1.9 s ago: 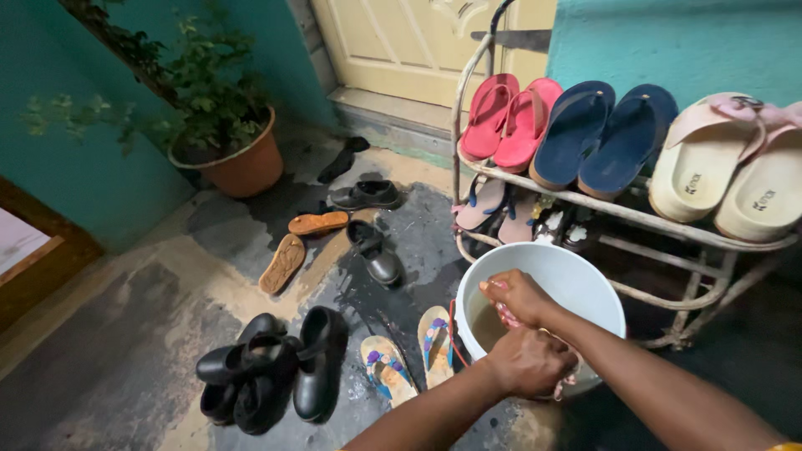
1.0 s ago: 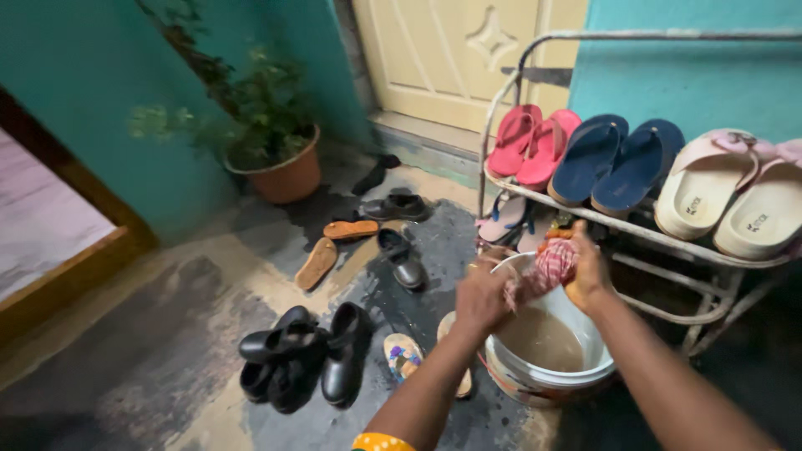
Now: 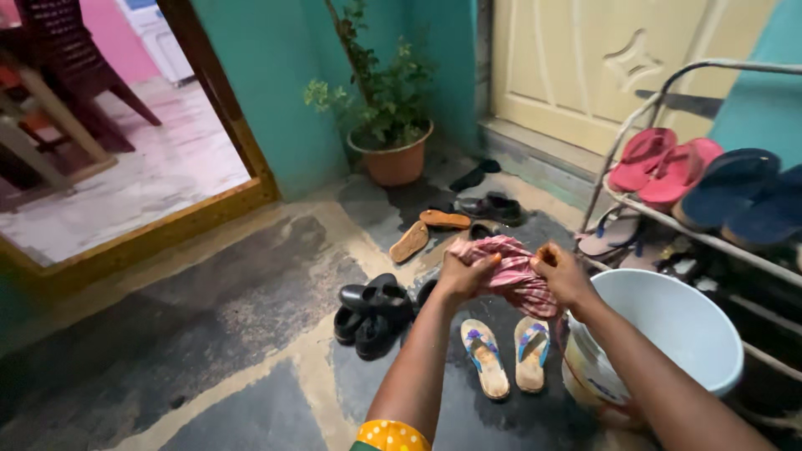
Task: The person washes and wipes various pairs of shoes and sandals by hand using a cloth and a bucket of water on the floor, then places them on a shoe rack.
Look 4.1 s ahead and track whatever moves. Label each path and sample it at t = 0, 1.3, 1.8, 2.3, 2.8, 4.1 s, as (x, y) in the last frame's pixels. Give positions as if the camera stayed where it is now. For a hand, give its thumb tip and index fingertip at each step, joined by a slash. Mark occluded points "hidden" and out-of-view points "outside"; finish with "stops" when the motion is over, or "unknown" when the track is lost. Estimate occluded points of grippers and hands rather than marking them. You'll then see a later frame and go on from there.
pink striped cloth: (510, 272) (468, 277) (470, 276) (467, 291) (469, 296) (465, 312)
left hand: (499, 259)/(483, 256) (417, 259)/(432, 244) (429, 267)/(423, 256) (444, 281)/(407, 253) (415, 266)/(385, 248) (461, 258)/(454, 256)
right hand: (530, 262)/(534, 264) (499, 234)/(504, 225) (505, 250)/(512, 227) (510, 266)/(502, 269) (529, 283)/(533, 282) (498, 268)/(487, 249)

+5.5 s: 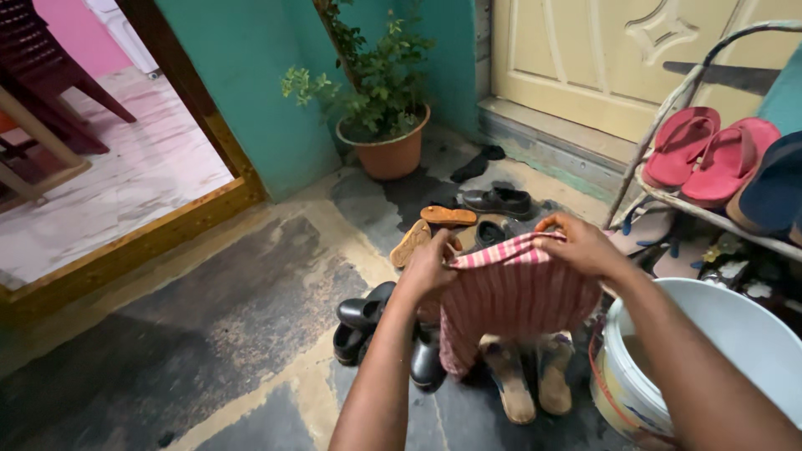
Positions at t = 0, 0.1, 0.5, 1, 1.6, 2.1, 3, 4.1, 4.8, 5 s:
pink striped cloth: (514, 294) (511, 295) (535, 281) (514, 304) (510, 316) (535, 295) (501, 294) (506, 298) (515, 277) (509, 312)
left hand: (457, 268)/(457, 249) (455, 275)/(457, 256) (457, 300)/(446, 275) (464, 257)/(463, 269) (489, 257)/(494, 249) (499, 290)/(491, 277) (467, 260)/(459, 242) (473, 289)/(465, 262) (460, 250)/(421, 239) (478, 308)/(448, 262)
right hand: (538, 243)/(540, 231) (545, 250)/(546, 241) (577, 209)/(575, 202) (562, 221)/(564, 225) (521, 257)/(511, 248) (552, 231)/(543, 230) (559, 244)/(560, 232) (531, 297)/(519, 252) (543, 257)/(548, 245) (533, 294)/(543, 249)

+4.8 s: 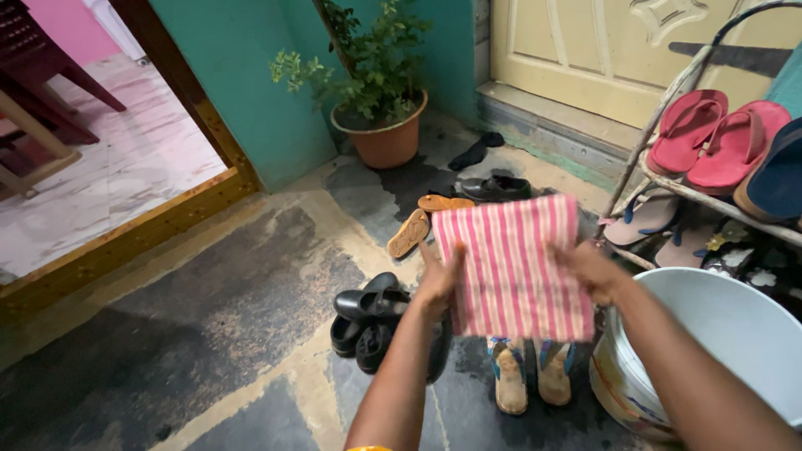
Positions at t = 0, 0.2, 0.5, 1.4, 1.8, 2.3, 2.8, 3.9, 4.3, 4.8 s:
pink striped cloth: (514, 268) (508, 304) (512, 300) (557, 312) (545, 345) (508, 356) (503, 338) (509, 356) (511, 360) (515, 350)
beige flip-flop with blue floral straps: (509, 371) (509, 371) (509, 371) (509, 371) (510, 353) (489, 349) (483, 352) (498, 358) stops
left hand: (457, 241)/(418, 230) (476, 300)/(445, 253) (468, 296)/(464, 273) (481, 291)/(470, 282) (534, 383)/(483, 347) (501, 389)/(499, 379) (502, 383)/(492, 360) (506, 397)/(499, 374) (505, 394)/(501, 373) (504, 392)/(497, 366)
right hand: (543, 247)/(548, 234) (533, 285)/(543, 238) (530, 303)/(522, 267) (560, 289)/(557, 284) (549, 322)/(557, 303) (487, 365)/(484, 335) (476, 340)/(468, 320) (485, 363)/(475, 352) (489, 366)/(479, 358) (495, 339)/(494, 324)

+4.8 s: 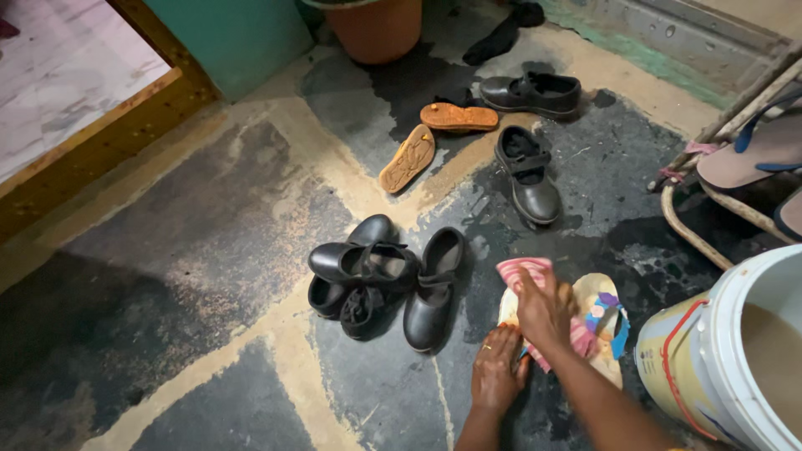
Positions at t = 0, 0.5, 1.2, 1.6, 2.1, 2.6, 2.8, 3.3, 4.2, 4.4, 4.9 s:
pink striped cloth: (541, 307) (553, 382) (529, 318) (529, 337) (541, 334) (556, 405) (558, 368) (542, 359) (566, 384) (565, 362) (561, 383)
left hand: (523, 359)/(516, 328) (524, 362)/(519, 328) (523, 365)/(513, 328) (520, 366)/(521, 340) (515, 354)/(517, 325) (526, 362)/(508, 315) (523, 359)/(500, 312) (524, 347)/(498, 309) (528, 355)/(502, 310) stops
right hand: (516, 292)/(516, 273) (541, 345)/(550, 320) (505, 288)/(502, 273) (493, 320)/(493, 309) (539, 295)/(544, 274) (551, 364)/(551, 339) (565, 329)/(563, 302) (525, 349)/(524, 315) (550, 364)/(536, 335) (559, 339)/(538, 305) (554, 369)/(540, 335)

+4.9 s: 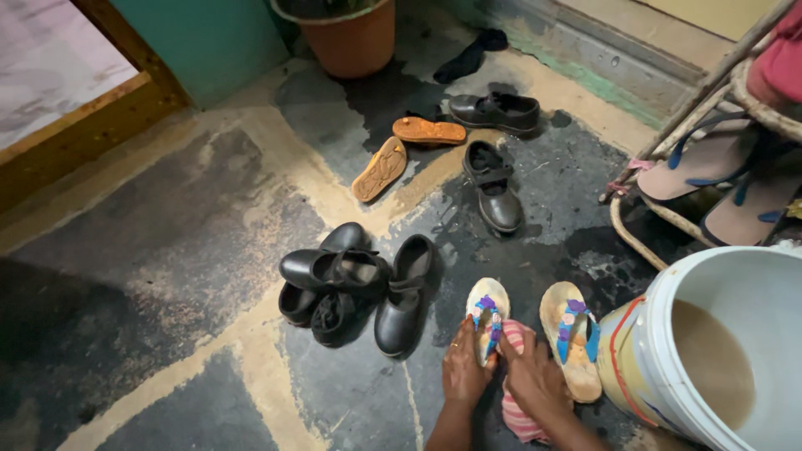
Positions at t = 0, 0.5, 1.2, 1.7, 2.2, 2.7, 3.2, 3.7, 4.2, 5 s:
pink striped cloth: (520, 382) (518, 357) (503, 312) (501, 328) (494, 332) (506, 343) (532, 406) (531, 397) (524, 386) (516, 382)
beige flip-flop with blue floral straps: (487, 323) (484, 322) (480, 323) (485, 324) (483, 327) (485, 317) (483, 322) (475, 338) (473, 332) (469, 331)
left hand: (492, 354)/(467, 316) (492, 355)/(466, 316) (490, 356)/(472, 318) (491, 356)/(471, 320) (492, 363)/(471, 322) (474, 348)/(471, 317) (498, 352)/(464, 312) (453, 353)/(426, 323) (441, 339)/(438, 311) (436, 330)/(435, 308)
right hand: (514, 369)/(500, 337) (512, 340)/(494, 311) (473, 291)/(466, 274) (468, 321)/(458, 313) (471, 317)/(457, 307) (503, 306)/(511, 281) (518, 379)/(504, 348) (520, 371)/(507, 340) (506, 360)/(481, 341) (509, 366)/(481, 340)

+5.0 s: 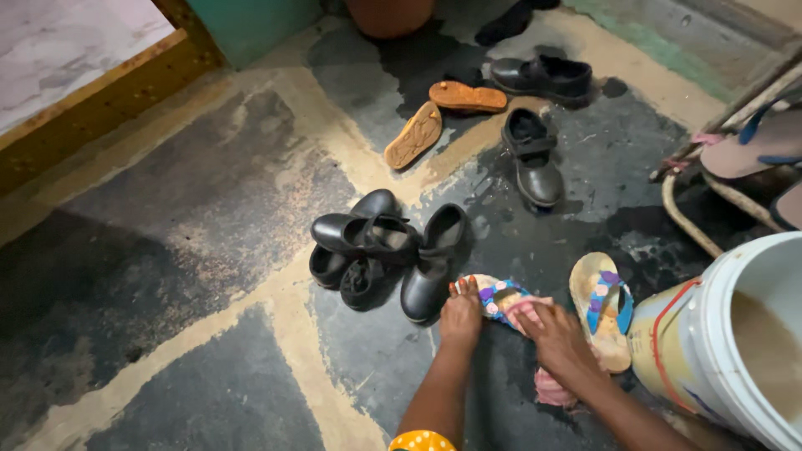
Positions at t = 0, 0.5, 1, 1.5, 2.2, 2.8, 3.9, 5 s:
pink striped cloth: (546, 355) (544, 351) (529, 352) (540, 356) (553, 360) (513, 305) (568, 374) (555, 325)
beige flip-flop with blue floral straps: (501, 301) (502, 299) (502, 296) (515, 296) (517, 299) (505, 294) (520, 304) (531, 305)
left hand: (467, 297)/(467, 275) (469, 296)/(467, 277) (476, 296)/(467, 276) (474, 294)/(470, 272) (478, 300)/(472, 287) (477, 298)/(470, 282) (482, 293)/(477, 292) (507, 340)/(480, 294)
right hand: (541, 338)/(514, 310) (541, 329)/(516, 304) (503, 299)/(502, 285) (530, 325)/(514, 299) (562, 327)/(558, 299) (496, 276)/(490, 261) (574, 346)/(573, 321) (562, 287)/(579, 271)

